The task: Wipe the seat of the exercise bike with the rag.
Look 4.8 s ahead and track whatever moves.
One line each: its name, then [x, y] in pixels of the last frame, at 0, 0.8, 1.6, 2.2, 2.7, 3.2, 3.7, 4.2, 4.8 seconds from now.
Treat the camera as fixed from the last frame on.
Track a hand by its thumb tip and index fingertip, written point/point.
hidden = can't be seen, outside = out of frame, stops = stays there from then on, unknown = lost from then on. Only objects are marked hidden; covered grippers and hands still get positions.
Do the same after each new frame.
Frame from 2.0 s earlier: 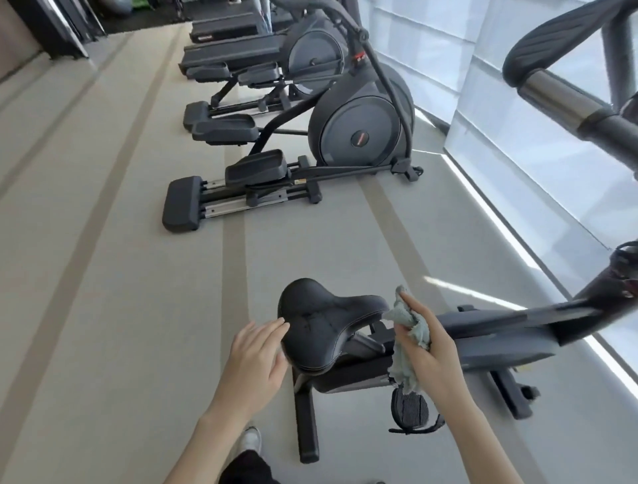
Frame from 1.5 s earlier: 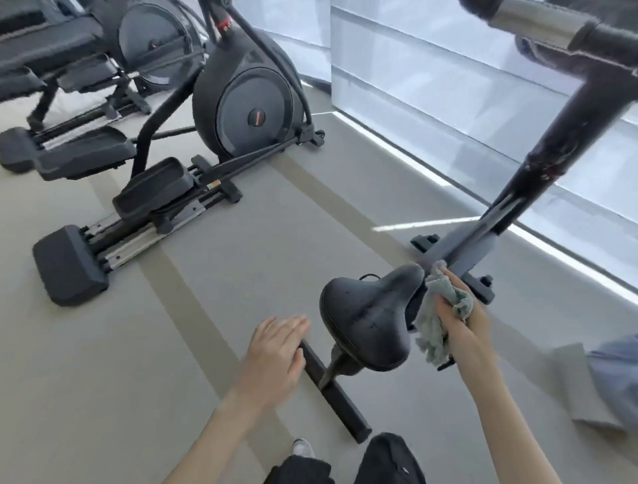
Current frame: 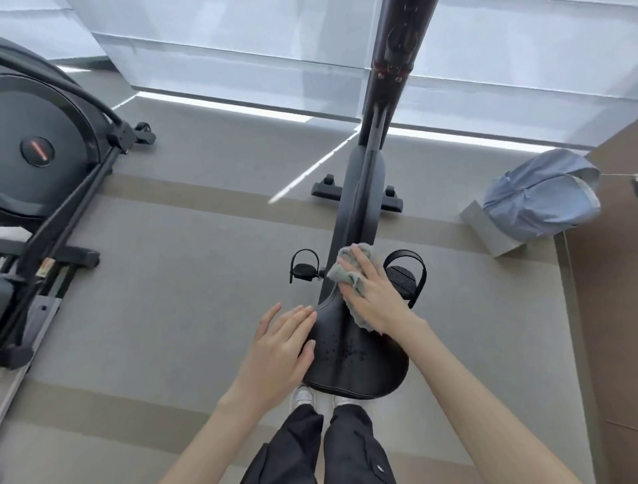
gray-green cleaning rag: [352, 279] [369, 317] [394, 356] [359, 272] [378, 335] [363, 274] [378, 330] [352, 266] [347, 268]
left hand: [311, 337]/[313, 313] [318, 355]/[314, 328] [326, 360]/[321, 334] [321, 357]/[316, 335] [322, 357]/[316, 337] [321, 355]/[317, 338] [320, 355]/[316, 337] [319, 358]/[316, 338] [309, 382]/[301, 357]
right hand: [339, 279]/[337, 256] [361, 327]/[364, 286] [389, 378]/[379, 335] [346, 277]/[346, 248] [367, 346]/[362, 308] [350, 266]/[351, 241] [367, 335]/[366, 295] [340, 260]/[338, 260] [324, 266]/[330, 261]

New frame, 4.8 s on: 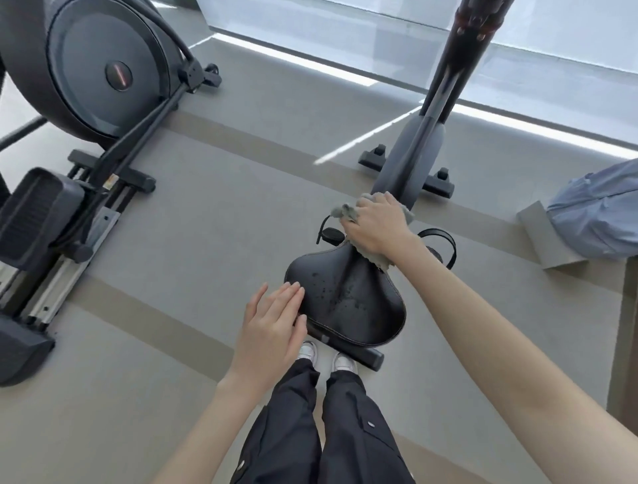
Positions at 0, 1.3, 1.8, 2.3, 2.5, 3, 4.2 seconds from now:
gray-green cleaning rag: [367, 222] [368, 218] [335, 239] [362, 223] [348, 231] [302, 259] [305, 267]
left hand: [300, 311]/[299, 290] [292, 302]/[298, 290] [289, 304]/[298, 290] [288, 305]/[299, 290] [291, 312]/[300, 296] [288, 318]/[297, 300] [313, 347]/[312, 318]
right hand: [343, 212]/[352, 213] [353, 231]/[352, 225] [305, 263]/[305, 257] [352, 232]/[350, 226] [328, 250]/[333, 249] [291, 274]/[282, 271] [276, 273]/[277, 274]

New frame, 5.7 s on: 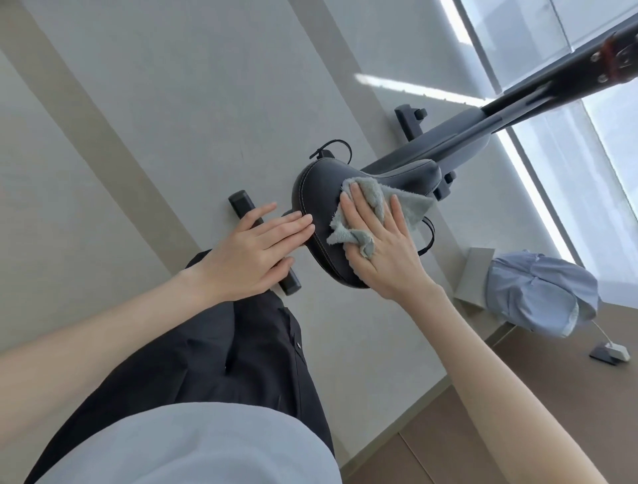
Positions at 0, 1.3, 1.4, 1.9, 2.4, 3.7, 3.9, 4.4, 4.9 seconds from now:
gray-green cleaning rag: [376, 213] [379, 243] [400, 212] [382, 240] [400, 202] [396, 224] [381, 257] [343, 257] [347, 272]
left hand: [292, 247]/[309, 221] [287, 234]/[309, 224] [286, 235]/[308, 225] [281, 231]/[302, 227] [276, 226]/[304, 226] [281, 210]/[304, 206] [280, 212]/[304, 205] [269, 187]/[301, 171] [271, 202]/[301, 184]
right hand: [350, 237]/[346, 196] [354, 251]/[365, 212] [388, 206]/[411, 177] [348, 227]/[377, 198] [388, 190]/[422, 167] [393, 205]/[431, 190] [384, 238]/[406, 219] [300, 241]/[346, 225] [316, 282]/[334, 247]

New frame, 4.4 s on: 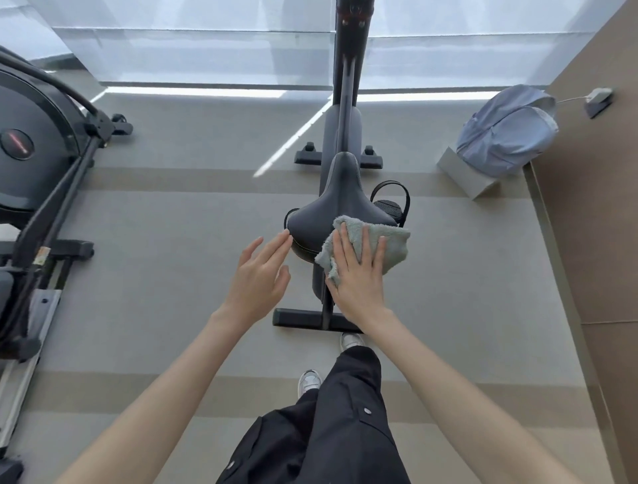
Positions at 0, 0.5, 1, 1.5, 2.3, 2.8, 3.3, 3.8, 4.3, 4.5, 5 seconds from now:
gray-green cleaning rag: [361, 247] [374, 251] [374, 240] [348, 187] [377, 230] [346, 188] [352, 187] [379, 229] [356, 251] [376, 240] [380, 240]
left hand: [281, 262]/[286, 237] [292, 269]/[294, 243] [310, 266]/[312, 241] [309, 249]/[313, 241] [308, 261]/[311, 246] [304, 256]/[312, 243] [307, 236]/[312, 228] [340, 232]/[348, 223] [326, 230]/[345, 224] [323, 224]/[343, 222] [322, 221]/[344, 222]
right hand: [331, 270]/[340, 231] [368, 279]/[350, 249] [364, 260]/[353, 230] [333, 185]/[330, 163] [366, 236]/[368, 209] [328, 187]/[334, 161] [346, 198]/[349, 168] [375, 207]/[376, 206] [338, 249]/[374, 239] [374, 228]/[395, 219] [379, 229]/[401, 223]

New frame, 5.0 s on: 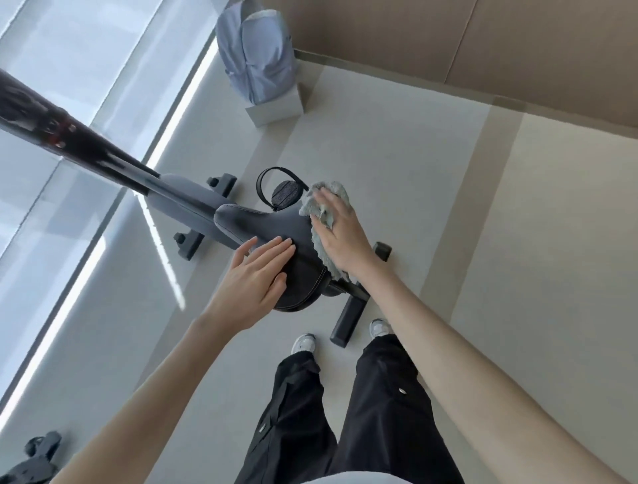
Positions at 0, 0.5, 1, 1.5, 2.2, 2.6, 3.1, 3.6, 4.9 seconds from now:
gray-green cleaning rag: [324, 219] [334, 226] [294, 299] [305, 294] [332, 220] [329, 252] [291, 293] [291, 263] [300, 260]
left hand: [283, 270]/[291, 247] [262, 297]/[279, 257] [264, 292]/[279, 257] [269, 295]/[282, 249] [271, 295]/[283, 249] [269, 294]/[279, 249] [233, 264]/[249, 234] [216, 268]/[226, 236] [246, 279]/[251, 246]
right hand: [314, 215]/[316, 191] [325, 209]/[333, 189] [270, 309]/[289, 282] [283, 297]/[314, 274] [316, 203]/[318, 208] [317, 251]/[328, 225] [264, 290]/[282, 267] [246, 276]/[250, 237] [285, 259]/[295, 226]

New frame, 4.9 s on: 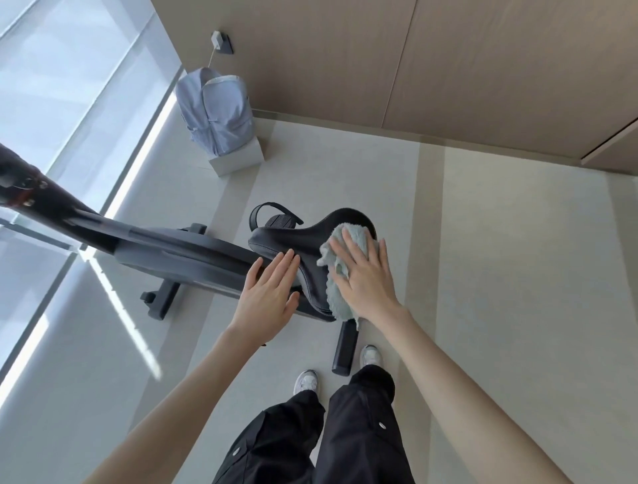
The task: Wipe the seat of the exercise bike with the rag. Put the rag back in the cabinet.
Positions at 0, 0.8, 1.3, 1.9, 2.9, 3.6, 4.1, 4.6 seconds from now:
gray-green cleaning rag: [345, 264] [343, 293] [622, 461] outside hidden hidden hidden hidden
left hand: [295, 292]/[290, 263] [285, 283]/[288, 250] [573, 383]/[601, 333] outside unknown
right hand: [333, 264]/[334, 236] [342, 303]/[334, 268] [632, 450]/outside unknown

